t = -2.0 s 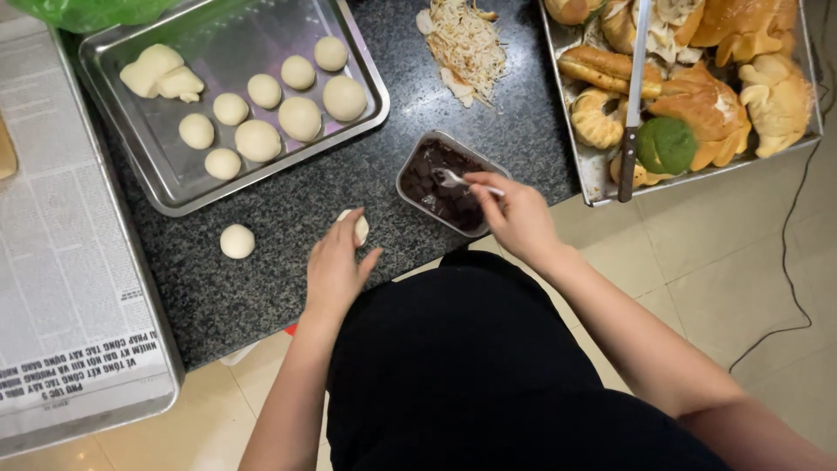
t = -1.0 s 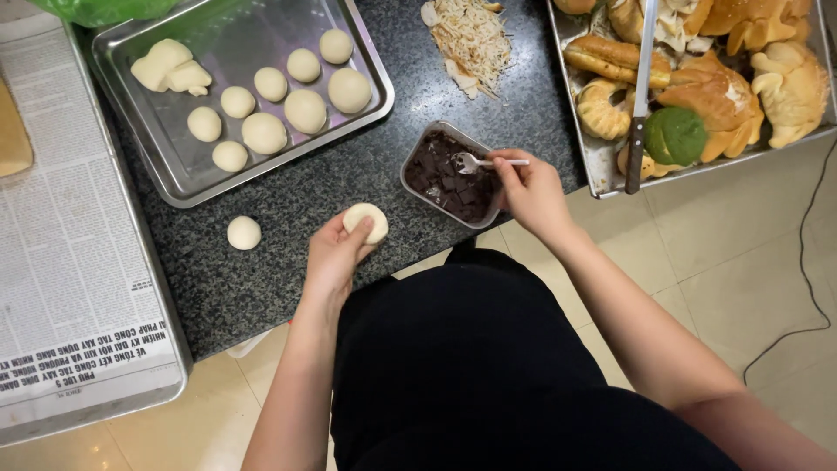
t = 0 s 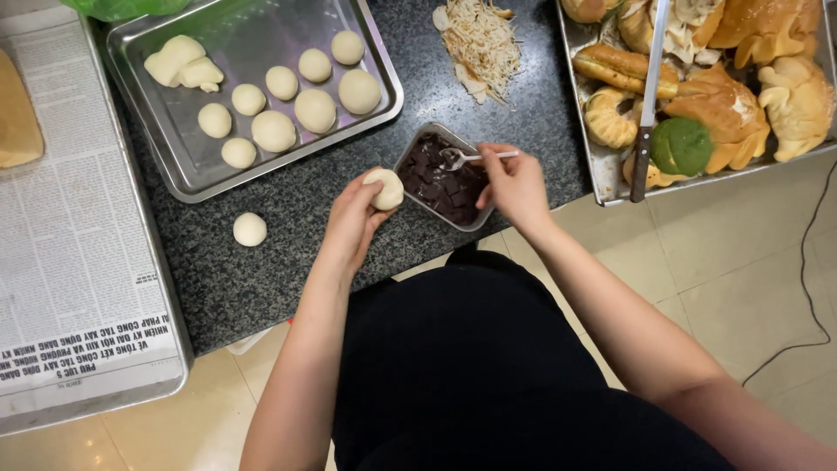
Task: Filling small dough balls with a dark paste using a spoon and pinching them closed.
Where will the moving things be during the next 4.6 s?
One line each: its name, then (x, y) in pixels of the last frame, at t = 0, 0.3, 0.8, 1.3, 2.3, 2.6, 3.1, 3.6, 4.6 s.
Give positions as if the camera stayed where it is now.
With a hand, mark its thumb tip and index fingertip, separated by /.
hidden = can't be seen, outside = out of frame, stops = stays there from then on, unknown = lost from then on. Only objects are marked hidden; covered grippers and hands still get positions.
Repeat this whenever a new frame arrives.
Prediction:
white plastic spoon: (471, 158) (466, 156) (450, 152) (455, 161) (479, 164) (478, 170) (475, 176) (469, 180) (483, 162)
plastic tub of dark filling: (446, 177) (444, 177) (445, 172) (448, 150) stops
small dough ball: (383, 188) (385, 193) (390, 194) (402, 205) (419, 179) (425, 179) (423, 178) (423, 178) (433, 170)
left hand: (376, 184)/(383, 169) (375, 186)/(385, 173) (380, 186)/(389, 174) (390, 200)/(400, 187) (434, 189)/(409, 161) (453, 181)/(421, 158) (440, 181)/(420, 158) (440, 180)/(421, 157) (428, 176)/(438, 154)
right hand: (486, 150)/(477, 150) (476, 151)/(468, 149) (463, 144)/(452, 147) (465, 150)/(453, 156) (497, 156)/(484, 156) (487, 165)/(475, 167) (480, 177)/(469, 173) (475, 179)/(463, 174) (492, 158)/(483, 154)

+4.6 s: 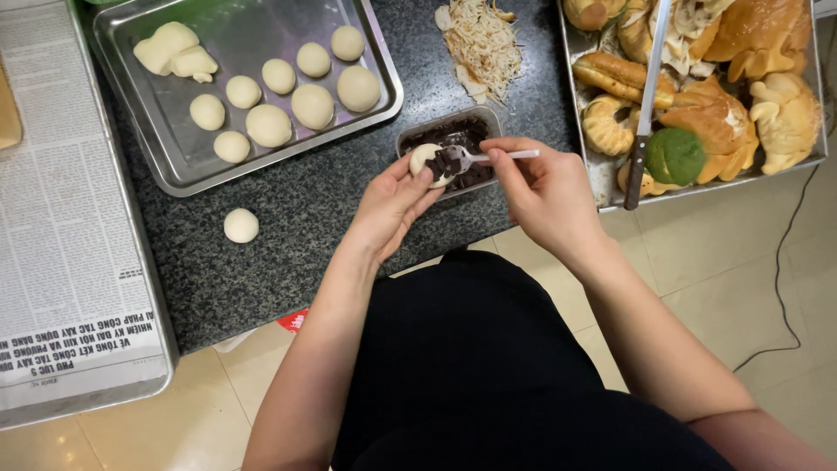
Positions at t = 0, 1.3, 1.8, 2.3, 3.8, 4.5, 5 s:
white plastic spoon: (484, 157) (476, 152) (473, 159) (475, 159) hidden (456, 158) (483, 157)
small dough ball: (430, 165) (418, 163) (424, 175) (423, 179) (423, 187) (412, 196) (406, 205)
left hand: (426, 170)/(436, 149) (405, 174)/(415, 145) (418, 188)/(430, 157) (419, 186)/(423, 157) (414, 190)/(424, 163) (402, 194)/(414, 169) (393, 205)/(405, 177)
right hand: (494, 153)/(484, 149) (493, 156)/(486, 144) (438, 187)/(433, 166) (435, 188)/(437, 176) (439, 203)/(440, 179) (462, 171)/(462, 160) (437, 215)/(419, 183)

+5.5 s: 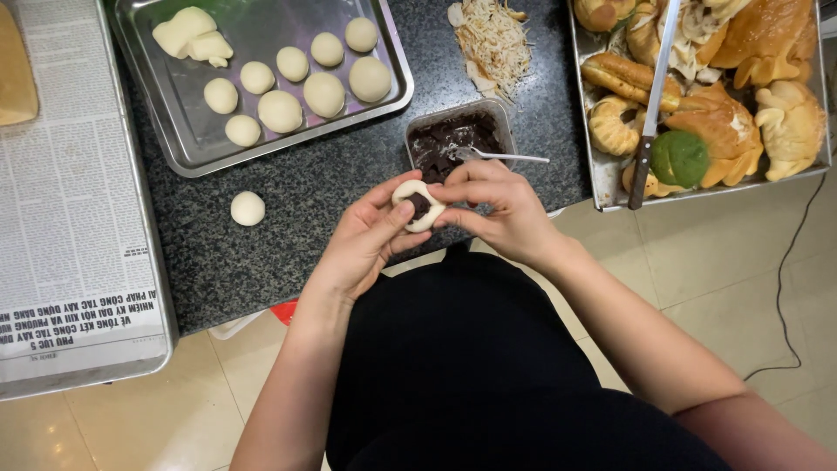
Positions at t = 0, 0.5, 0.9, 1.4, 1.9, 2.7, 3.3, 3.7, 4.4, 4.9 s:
left hand: (406, 204)/(418, 175) (419, 208)/(422, 177) (421, 205)/(412, 157) (423, 218)/(410, 158) (408, 226)/(389, 158) (391, 178)/(431, 172) (389, 174)/(440, 188) (385, 174)/(438, 199) (382, 164)/(443, 196) (385, 168)/(443, 211)
right hand: (440, 225)/(429, 192) (430, 220)/(432, 185) (430, 224)/(435, 211) (431, 227)/(442, 211) (434, 227)/(437, 215) (433, 209)/(441, 205) (424, 222)/(431, 212) (423, 223)/(424, 214) (413, 227)/(428, 212) (430, 212)/(450, 195)

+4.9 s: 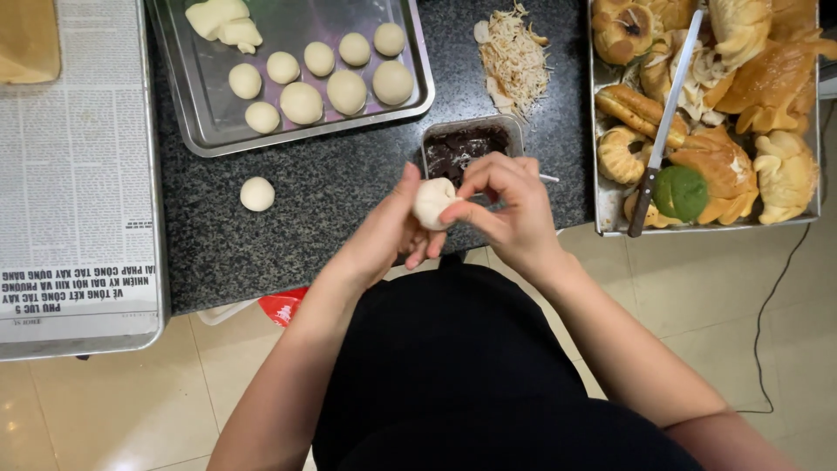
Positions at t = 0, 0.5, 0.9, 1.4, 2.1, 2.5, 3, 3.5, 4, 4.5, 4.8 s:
white plastic spoon: (545, 178) (545, 178) (545, 178) (545, 178) (545, 178) (545, 178) (479, 165) (430, 152) (481, 152) (520, 159) (519, 160)
small dough ball: (435, 203) (438, 212) (439, 204) (425, 209) (430, 224) (385, 197) (326, 178) (319, 186) stops
small dough ball: (245, 80) (245, 80) (245, 80) (245, 80) (245, 80) (245, 80) (245, 80) (243, 74) (336, 136) hidden hidden
left hand: (406, 165)/(454, 214) (406, 166)/(449, 228) (385, 165)/(466, 193) (392, 173)/(432, 226) (426, 194)/(437, 215) (405, 184)/(378, 205) (326, 168)/(306, 160) (268, 81)/(239, 48) (350, 146)/(336, 119) (425, 167)/(406, 132) (433, 161)/(410, 122)
right hand: (444, 212)/(465, 199) (433, 229)/(455, 209) (446, 199)/(455, 201) (433, 220)/(436, 200) (411, 240)/(431, 213) (396, 241)/(412, 181) (427, 197)/(438, 179) (451, 181)/(461, 173) (483, 186)/(494, 182) (548, 175)/(564, 145) (542, 170)/(545, 157)

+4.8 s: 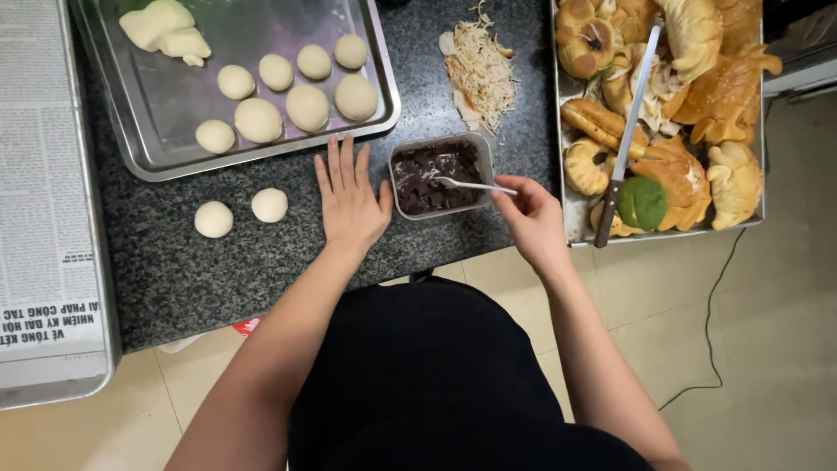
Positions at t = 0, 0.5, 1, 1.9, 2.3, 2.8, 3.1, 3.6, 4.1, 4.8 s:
white plastic spoon: (473, 186) (508, 165) (478, 165) (494, 194) (477, 205) (471, 199) (465, 199) (457, 199) (444, 215) (482, 198)
plastic tub of dark filling: (442, 177) (442, 177) (442, 177) (442, 177) (428, 201) (438, 208) stops
small dough ball: hidden hidden (358, 219) (350, 228) (337, 220) (358, 224) (359, 223) (382, 208) (377, 210) (366, 206)
left hand: (386, 184)/(360, 145) (376, 184)/(356, 148) (362, 220)/(355, 195) (359, 236)/(337, 200) (349, 221)/(340, 213) (353, 217)/(362, 212) (349, 217)/(361, 213) (359, 207)/(379, 195) (391, 209)/(386, 193) (377, 205)/(365, 185)
right hand: (496, 196)/(499, 181) (520, 178)/(516, 165) (484, 197)/(479, 177) (506, 195)/(500, 187) (493, 203)/(484, 197) (490, 200)/(481, 194) (484, 195)/(473, 192) (491, 196)/(473, 190) (466, 219)/(451, 208) (513, 205)/(500, 190)

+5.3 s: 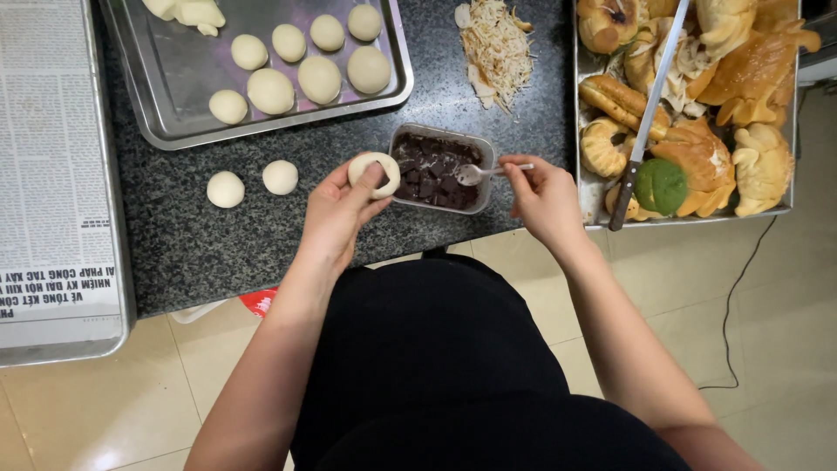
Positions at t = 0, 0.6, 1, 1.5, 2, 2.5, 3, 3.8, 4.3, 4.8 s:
white plastic spoon: (492, 171) (472, 158) (468, 159) (468, 162) (460, 171) (477, 159) (463, 175) (519, 171) (479, 174) (479, 175)
small dough ball: (374, 174) (379, 180) (369, 185) (377, 183) (394, 177) (393, 169) (406, 178) (420, 195) stops
left hand: (372, 168)/(378, 158) (353, 164)/(378, 169) (341, 171)/(367, 174) (356, 178)/(374, 174) (391, 174)/(398, 164) (370, 175)/(390, 157) (383, 186)/(403, 164) (406, 208)/(423, 175) (408, 205)/(426, 178) (398, 203)/(426, 180)
right hand: (509, 169)/(501, 163) (493, 149)/(486, 147) (495, 148)/(484, 150) (502, 151)/(487, 151) (482, 173)/(470, 164) (508, 154)/(499, 147) (455, 187)/(466, 160) (428, 195)/(426, 185) (527, 167)/(529, 169) (547, 194)/(557, 200)

